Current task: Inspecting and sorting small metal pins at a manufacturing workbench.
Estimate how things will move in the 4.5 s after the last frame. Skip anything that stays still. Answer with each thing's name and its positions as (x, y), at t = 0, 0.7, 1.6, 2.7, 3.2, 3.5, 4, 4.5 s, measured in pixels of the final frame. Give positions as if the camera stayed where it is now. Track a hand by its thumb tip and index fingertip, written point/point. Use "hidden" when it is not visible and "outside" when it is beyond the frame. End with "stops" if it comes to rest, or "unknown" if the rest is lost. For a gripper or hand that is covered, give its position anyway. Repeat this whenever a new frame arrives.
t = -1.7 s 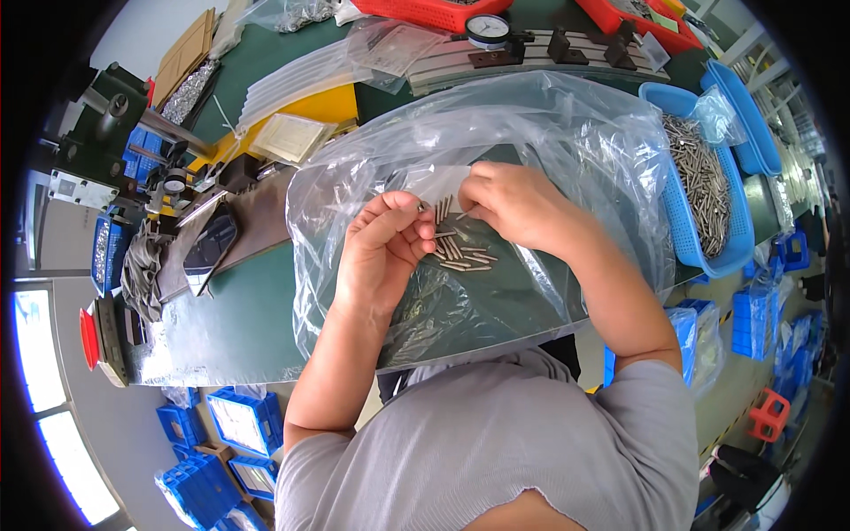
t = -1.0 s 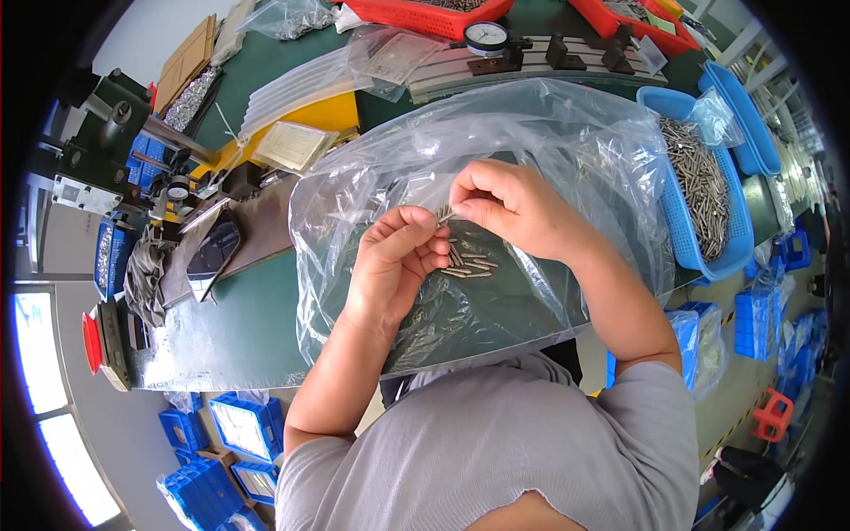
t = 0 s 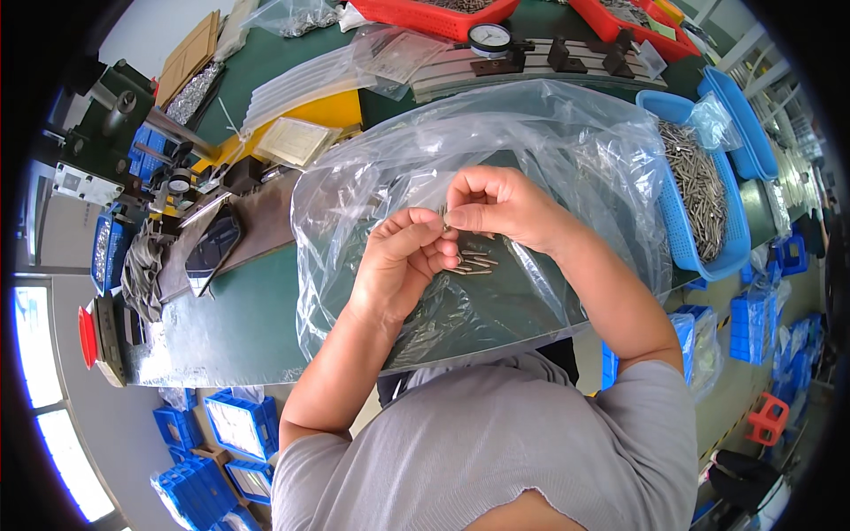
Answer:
small metal ring gauge: (444, 228) (443, 223) (440, 217) (410, 205) (407, 204) (396, 198) stops
left hand: (431, 223)/(437, 222) (429, 219)/(438, 217) (422, 213)/(433, 213) (391, 203)/(400, 198) (390, 204)/(397, 200) (375, 201)/(383, 194) (375, 199)/(383, 193) (383, 199)/(389, 193)
right hand: (451, 218)/(461, 217) (451, 207)/(460, 214) (452, 209)/(452, 215) (449, 244)/(448, 235) (473, 225)/(471, 214) (445, 253)/(437, 238) (456, 246)/(451, 234) (466, 244)/(463, 236)

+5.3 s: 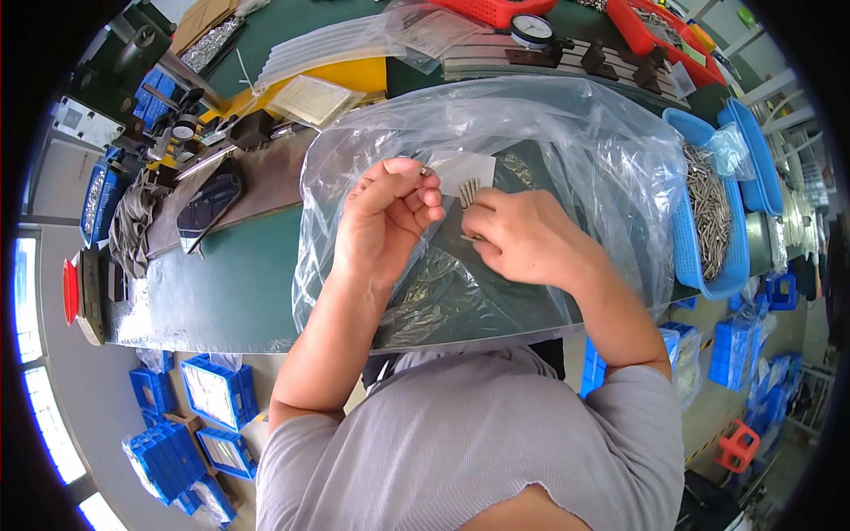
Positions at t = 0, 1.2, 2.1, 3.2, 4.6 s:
small metal ring gauge: (425, 171) (439, 181) (462, 207) (467, 210) (460, 197)
small metal pin: hidden (468, 226) (476, 208) (471, 209) hidden
left hand: (405, 171)/(414, 165) (419, 178)/(428, 173) (450, 199)/(455, 197) (457, 206)/(463, 202) (443, 194)/(448, 191)
right hand: (489, 243)/(481, 235) (489, 230)/(489, 221) (501, 211)/(507, 204) (480, 208)/(481, 211) (494, 205)/(494, 194)

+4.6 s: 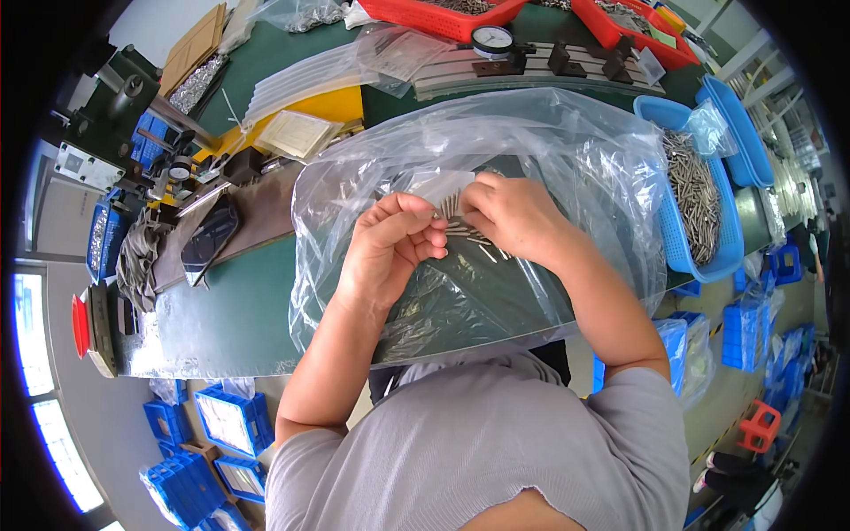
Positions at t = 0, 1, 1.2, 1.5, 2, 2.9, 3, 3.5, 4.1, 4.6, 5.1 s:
small metal ring gauge: (437, 214) (442, 219) (421, 207) (425, 207) (435, 217) (440, 219) (443, 218) (426, 208) (431, 212) (439, 217) (445, 224)
small metal pin: hidden (447, 216) (492, 177) hidden hidden hidden hidden hidden hidden hidden hidden
small metal pin: hidden hidden hidden hidden (458, 203) (448, 216) (447, 217) hidden hidden hidden hidden
small metal pin: hidden hidden hidden hidden hidden hidden hidden hidden (465, 211) (458, 207) (450, 221)
right hand: (474, 217)/(473, 207) (464, 206)/(462, 207) (497, 162)/(488, 170) (473, 202)/(464, 189) (471, 198)/(472, 195) (448, 215)/(451, 218) (455, 205)/(458, 211) (468, 201)/(457, 189) (481, 209)/(481, 198) (474, 198)/(478, 196) (462, 215)/(468, 216)

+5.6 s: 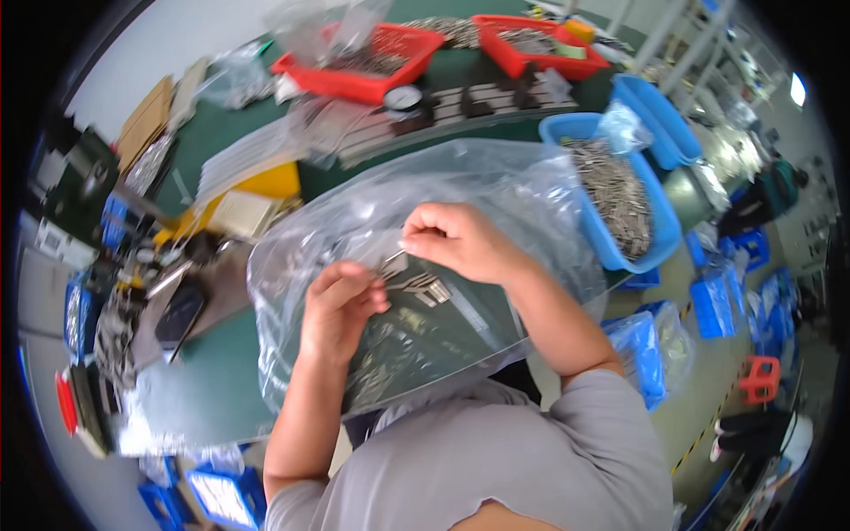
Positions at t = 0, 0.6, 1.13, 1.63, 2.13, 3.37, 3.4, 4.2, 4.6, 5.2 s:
small metal ring gauge: (375, 275) (367, 271) (345, 259) (345, 259) (340, 256) (370, 264) (370, 264) (369, 263) (370, 266) (380, 272)
left hand: (361, 273)/(365, 271) (353, 269)/(356, 267) (330, 259)/(335, 258) (329, 258)/(337, 257) (327, 257)/(331, 253) (358, 263)/(361, 261) (357, 263)/(361, 260) (357, 263)/(359, 260) (359, 265)/(364, 264) (367, 270)/(372, 263)
right hand: (414, 243)/(421, 241) (617, 154)/(617, 148) (409, 247)/(393, 241) (392, 270)/(383, 264) (383, 292)/(370, 269) (408, 284)/(401, 276) (407, 287)/(402, 278) (411, 287)/(406, 279) (400, 270)/(401, 265) (389, 256)/(387, 255)

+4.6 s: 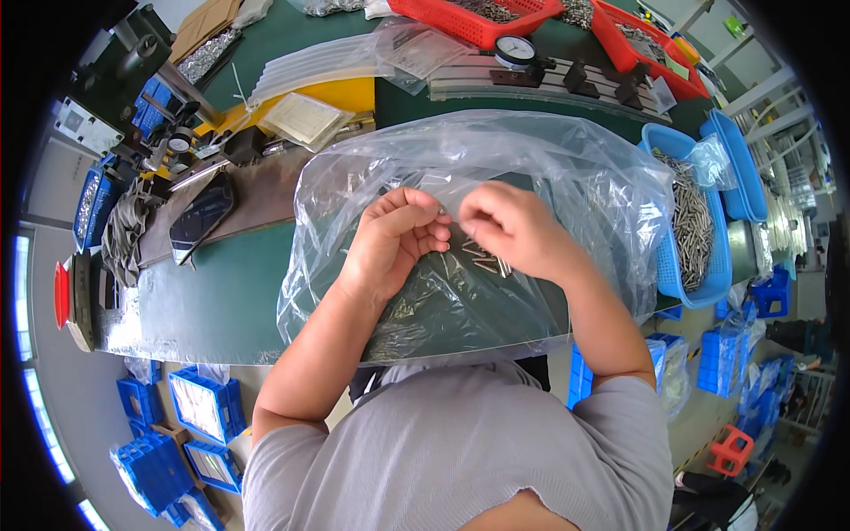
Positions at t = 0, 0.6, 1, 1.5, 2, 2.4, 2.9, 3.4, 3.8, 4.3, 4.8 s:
small metal ring gauge: (441, 210) (452, 219) (452, 216) (443, 205) (443, 205) (448, 212) (455, 226) (455, 219) (450, 211) (449, 211) (455, 216)
small metal pin: hidden (456, 214) (455, 213) (502, 185) hidden hidden hidden hidden hidden hidden hidden
small metal pin: hidden hidden hidden hidden (473, 230) (469, 218) (464, 218) (458, 218) hidden hidden hidden
small metal pin: hidden hidden hidden hidden hidden hidden hidden hidden hidden (472, 231) (469, 213)
left hand: (428, 205)/(435, 206) (438, 213)/(446, 208) (438, 211)/(443, 207) (426, 204)/(432, 204) (425, 205)/(432, 204) (433, 208)/(439, 209) (448, 220)/(454, 217) (441, 214)/(446, 212) (434, 209)/(439, 208) (434, 209)/(439, 207) (442, 214)/(447, 213)
right hand: (472, 224)/(475, 219) (469, 206)/(466, 204) (464, 211)/(462, 210) (520, 169)/(503, 170) (488, 234)/(487, 221) (483, 217)/(486, 211) (467, 221)/(471, 220) (466, 213)/(462, 211) (509, 194)/(502, 192) (497, 225)/(494, 214) (487, 208)/(491, 207)

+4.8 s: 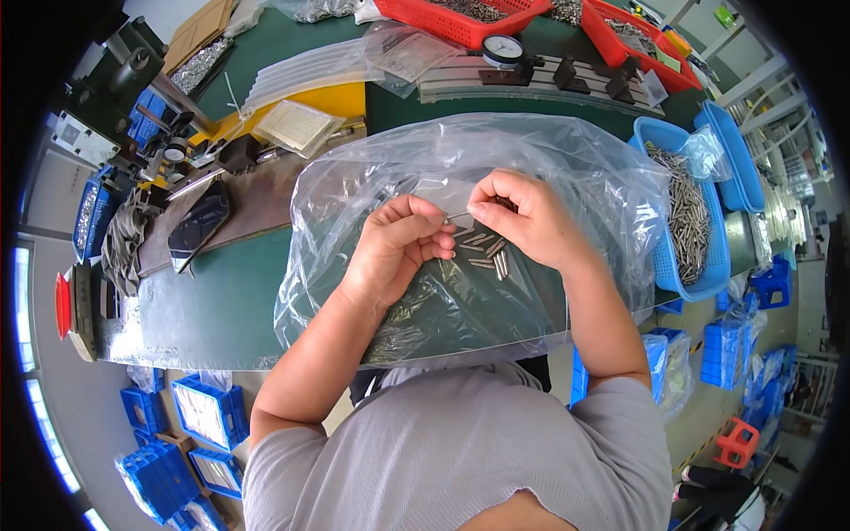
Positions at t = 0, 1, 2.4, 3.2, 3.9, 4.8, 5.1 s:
small metal ring gauge: (446, 218) (447, 227) (385, 193) hidden hidden (444, 221) (440, 216)
left hand: (433, 216)/(437, 215) (436, 216)/(440, 214) (396, 205)/(400, 206) (403, 210)/(405, 207) (411, 206)/(415, 204) (437, 215)/(442, 212) (428, 214)/(432, 212)
right hand: (477, 208)/(481, 207) (457, 216)/(457, 218) (440, 215)/(446, 211) (441, 224)/(445, 216) (425, 221)/(438, 213) (709, 203)/(714, 200) (690, 209)/(693, 195)

